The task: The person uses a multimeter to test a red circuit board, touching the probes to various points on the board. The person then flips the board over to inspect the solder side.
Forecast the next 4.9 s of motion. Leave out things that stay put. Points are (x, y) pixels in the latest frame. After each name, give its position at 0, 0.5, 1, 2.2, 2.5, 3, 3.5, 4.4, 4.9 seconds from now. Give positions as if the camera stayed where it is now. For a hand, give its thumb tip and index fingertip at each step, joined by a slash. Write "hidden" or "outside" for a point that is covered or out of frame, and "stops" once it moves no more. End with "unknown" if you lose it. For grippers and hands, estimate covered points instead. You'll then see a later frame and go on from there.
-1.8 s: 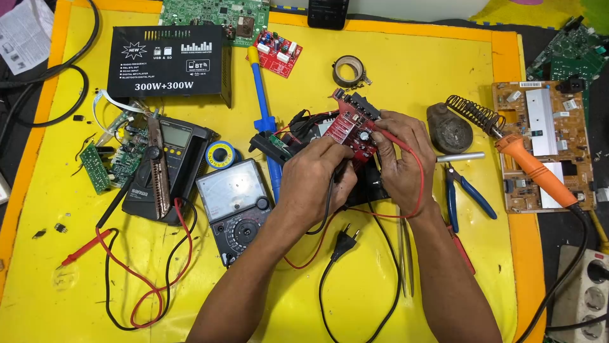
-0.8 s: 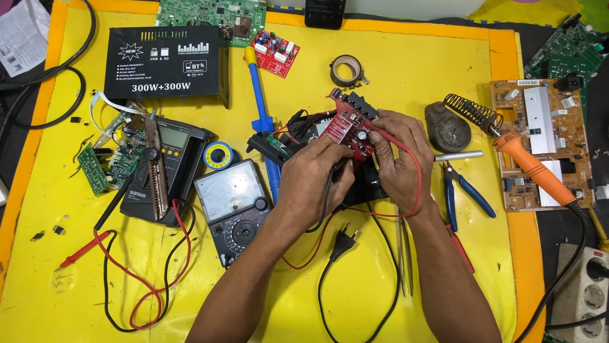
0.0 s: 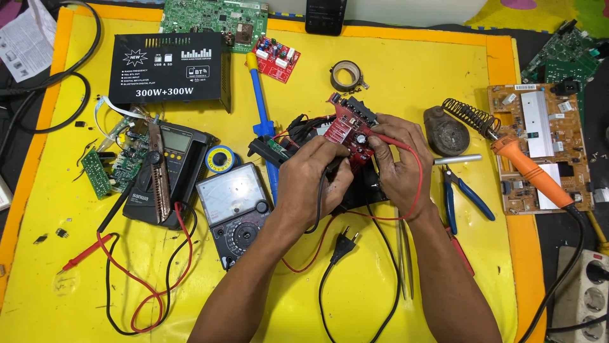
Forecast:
black multimeter probe: (331, 167) (344, 191) (359, 303) (335, 172) (339, 177) (338, 171) (334, 170) (330, 169) (329, 167)
left hand: (346, 161)/(349, 154) (373, 187)/(379, 184) (370, 308)/(409, 305) (347, 170)/(358, 150) (350, 172)/(363, 152) (349, 169)/(352, 156) (348, 164)/(346, 160) (346, 161)/(347, 158) (346, 159)/(347, 155)

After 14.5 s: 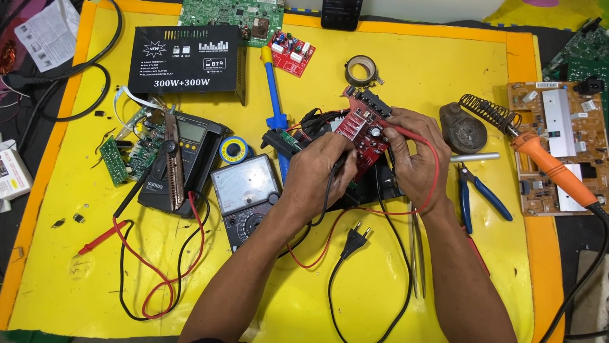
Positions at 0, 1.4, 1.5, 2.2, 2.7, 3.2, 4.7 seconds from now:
red multimeter probe: (405, 132) (405, 132) (405, 132) (405, 133) (405, 133) (405, 133) (397, 148)
right hand: (388, 126)/(389, 118) (388, 126)/(389, 118) (388, 126)/(389, 117) (388, 126)/(389, 119) (387, 127)/(389, 119) (388, 127)/(389, 119) (377, 148)/(376, 143)

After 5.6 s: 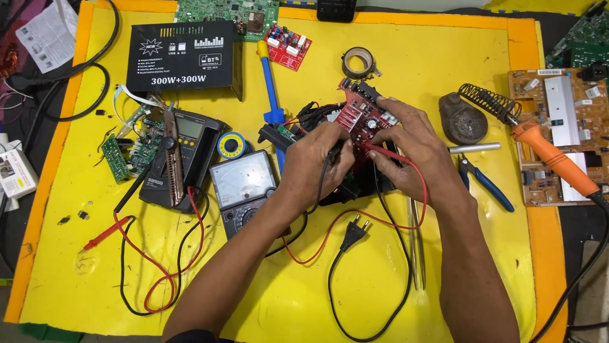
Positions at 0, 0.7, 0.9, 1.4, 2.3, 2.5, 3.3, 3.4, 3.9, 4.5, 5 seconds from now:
right hand: (370, 152)/(372, 140) (370, 149)/(370, 140) (370, 148)/(372, 138) (369, 148)/(370, 140) (369, 149)/(372, 140) (370, 149)/(373, 140) (361, 160)/(359, 150) stops

